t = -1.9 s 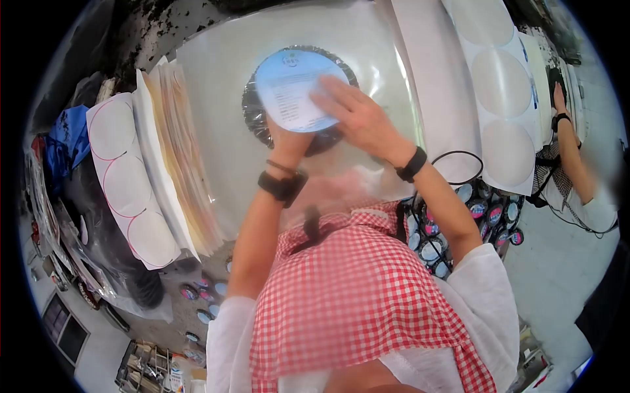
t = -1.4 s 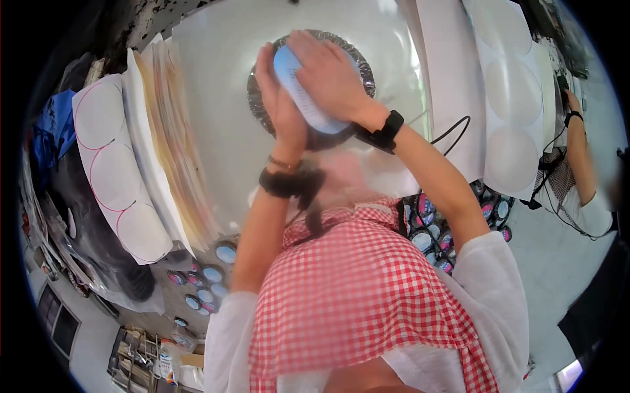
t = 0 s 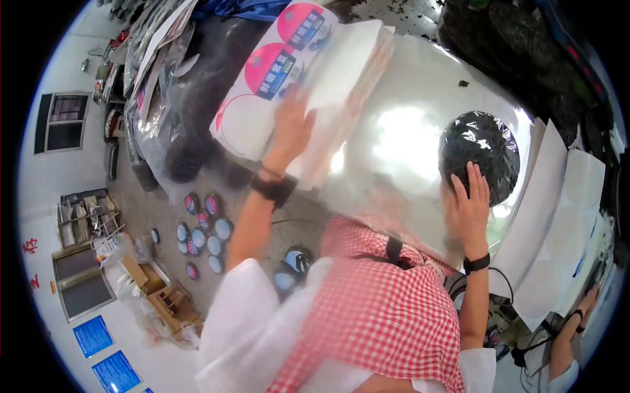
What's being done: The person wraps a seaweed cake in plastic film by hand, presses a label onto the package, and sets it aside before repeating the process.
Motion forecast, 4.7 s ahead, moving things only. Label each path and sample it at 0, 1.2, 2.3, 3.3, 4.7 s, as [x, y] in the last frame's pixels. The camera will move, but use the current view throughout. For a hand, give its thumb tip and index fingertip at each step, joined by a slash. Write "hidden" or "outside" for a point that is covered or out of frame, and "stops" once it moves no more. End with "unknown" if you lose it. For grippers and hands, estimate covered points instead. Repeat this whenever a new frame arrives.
round seaweed cake: [479, 159] [486, 163] [406, 108] hidden hidden
round pink and blue label: [273, 71] [177, 69] [412, 94] hidden hidden
clear plastic film sheet: hidden hidden [464, 161] [464, 161] [451, 179]
left hand: [324, 133]/[327, 123] [157, 95]/[167, 82] [359, 92]/[375, 76] [445, 152]/[445, 117] [432, 170]/[427, 167]
right hand: [457, 194]/[457, 176] [490, 195]/[512, 182] [518, 166]/[526, 133] [462, 213]/[471, 190] [454, 172]/[460, 154]

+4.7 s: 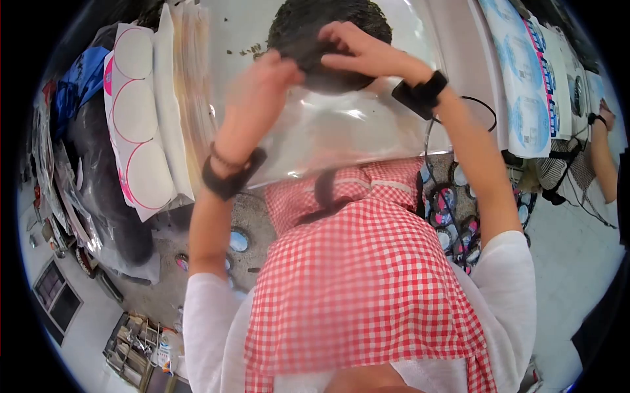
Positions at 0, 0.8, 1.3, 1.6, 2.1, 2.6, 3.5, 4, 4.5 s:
round seaweed cake: [330, 41] [315, 33] [315, 26] [313, 33] [311, 27] [312, 35] [328, 37] stops
clear plastic film sheet: [320, 74] [318, 37] [315, 27] [313, 28] [309, 18] [312, 31] [337, 35] stops
left hand: [295, 82]/[290, 82] [331, 55]/[320, 25] [323, 39]/[304, 25] [319, 38]/[295, 25] [312, 23]/[297, 4] [318, 48]/[303, 25] [331, 29]/[329, 14] [331, 23]/[322, 5] [329, 23]/[319, 8]
right hand: [322, 64]/[320, 43] [344, 55]/[368, 28] [324, 53]/[331, 28] [317, 50]/[328, 28] [312, 35]/[314, 2] [314, 37]/[310, 14] [444, 68]/[460, 53] [515, 128]/[517, 129] [514, 126]/[518, 126]

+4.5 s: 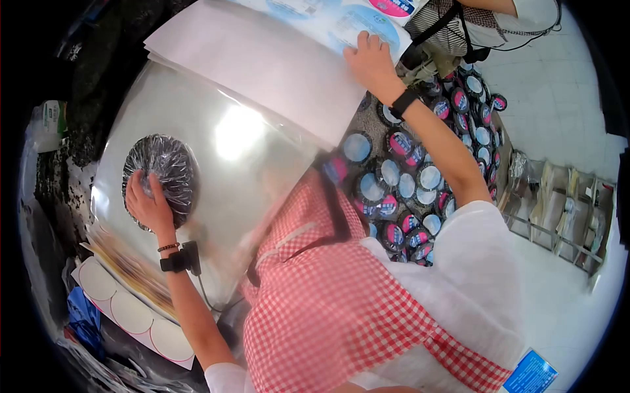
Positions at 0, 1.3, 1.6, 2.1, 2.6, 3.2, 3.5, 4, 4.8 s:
round seaweed cake: [159, 183] [163, 187] [152, 197] [156, 196] [144, 196] [159, 193] [157, 190] [158, 187] [161, 178]
round blue label: [366, 34] [141, 197] [150, 193] [150, 197] [142, 198] hidden hidden hidden hidden
round pink and blue label: [95, 305] [95, 305] [95, 305] [95, 305] [95, 305] [95, 305] [99, 300] [94, 323] [130, 197]
clear plastic film sheet: [159, 183] [163, 187] [152, 197] [156, 196] [144, 196] [159, 193] [157, 190] [158, 187] [161, 178]
left hand: [151, 175]/[138, 170] [178, 182]/[157, 173] [137, 200]/[128, 182] [129, 247]/[125, 227] [159, 220]/[145, 210] [134, 291]/[134, 285] [113, 284]/[112, 283] [111, 344]/[107, 338] [185, 194]/[173, 170]
right hand: [354, 56]/[357, 53] [169, 201]/[149, 186] [139, 194]/[129, 177] [154, 223]/[135, 214] [151, 194]/[137, 147] [166, 205]/[137, 191] [167, 204]/[138, 187] [165, 207]/[138, 187] [187, 154]/[176, 126]

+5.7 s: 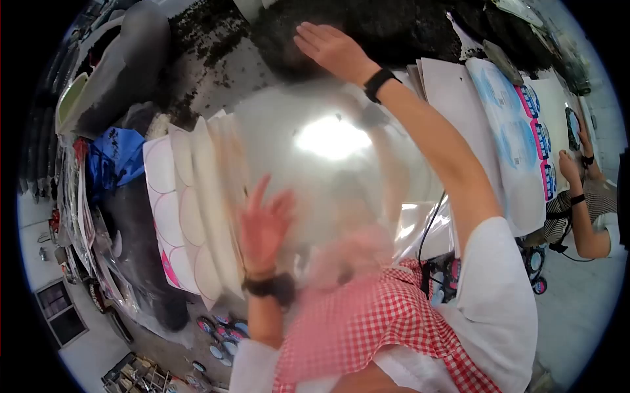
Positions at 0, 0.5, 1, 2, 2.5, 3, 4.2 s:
round seaweed cake: [295, 44] [354, 192] [351, 187] [351, 191] [353, 192] [352, 178] [347, 174]
clear plastic film sheet: [330, 177] [330, 177] [330, 177] [347, 188] [349, 193] [348, 180] [344, 161]
left hand: [232, 210]/[260, 175] [322, 185]/[306, 170] [311, 265]/[307, 262] [318, 246]/[310, 247] [317, 220]/[314, 216] [358, 199]/[333, 177] [353, 180]/[342, 166]
right hand: [315, 52]/[300, 41] [365, 242]/[360, 213] [354, 225]/[347, 198] [361, 230]/[356, 209] [367, 228]/[367, 220] [383, 236]/[387, 218] [352, 186]/[365, 163]

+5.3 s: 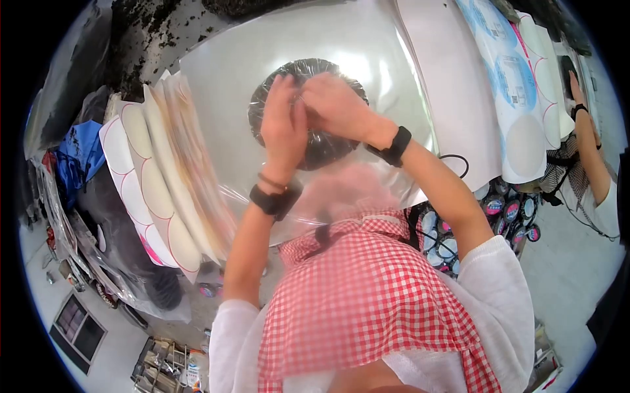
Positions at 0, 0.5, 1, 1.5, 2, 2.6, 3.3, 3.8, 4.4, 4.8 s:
round blue label: [515, 81] [515, 81] [513, 80] [552, 96] [312, 100] [305, 120] [307, 122] hidden hidden hidden
white label backing sheet: [128, 195] [128, 195] [128, 195] [128, 195] [128, 195] [128, 195] [128, 195] [142, 204] [172, 196] [159, 201]
left hand: [300, 102]/[291, 81] [331, 110]/[327, 89] [325, 102]/[325, 92] [324, 102]/[315, 83] [326, 113]/[315, 93] [289, 112]/[276, 90] [220, 146]/[221, 124] [119, 218]/[111, 216] [187, 198]/[175, 188] [151, 192]/[143, 191]
right hand: [306, 119]/[302, 98] [325, 120]/[333, 84] [498, 87]/[499, 84] [558, 109]/[559, 111] [358, 130]/[330, 113] [294, 108]/[288, 78] [316, 163]/[316, 124] [333, 163]/[307, 145] stops

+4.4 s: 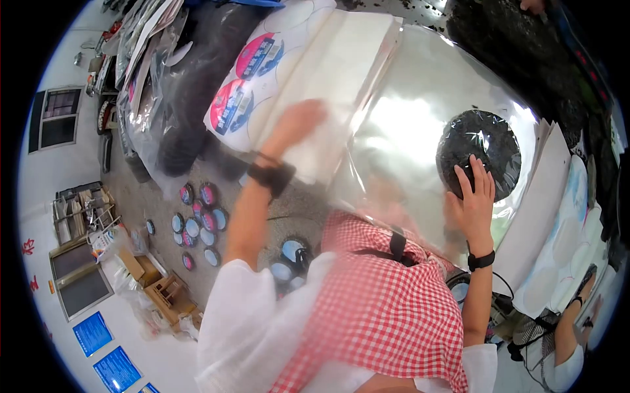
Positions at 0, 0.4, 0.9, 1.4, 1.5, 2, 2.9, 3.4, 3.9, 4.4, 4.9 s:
round seaweed cake: hidden hidden hidden hidden hidden hidden [499, 139] [474, 159] [475, 156] stops
round pink and blue label: [260, 56] [263, 59] [170, 54] [505, 153] [502, 157] [501, 151] hidden hidden hidden hidden hidden
left hand: [314, 105]/[313, 87] [285, 68]/[276, 60] [147, 72]/[153, 69] [469, 165]/[495, 158] [469, 171]/[492, 163] [463, 118]/[460, 98] [447, 92]/[456, 99] [452, 127]/[441, 108] [447, 133]/[442, 116] [384, 193]/[385, 189] [471, 174]/[472, 142]
right hand: [454, 192]/[459, 166] [455, 190]/[458, 165] [479, 195]/[502, 174] [489, 186]/[511, 169] [488, 187]/[510, 170] [502, 191]/[516, 164] [498, 185]/[502, 166] [479, 185]/[504, 170] [458, 171]/[472, 149] [455, 175]/[465, 159] [490, 184]/[504, 177]

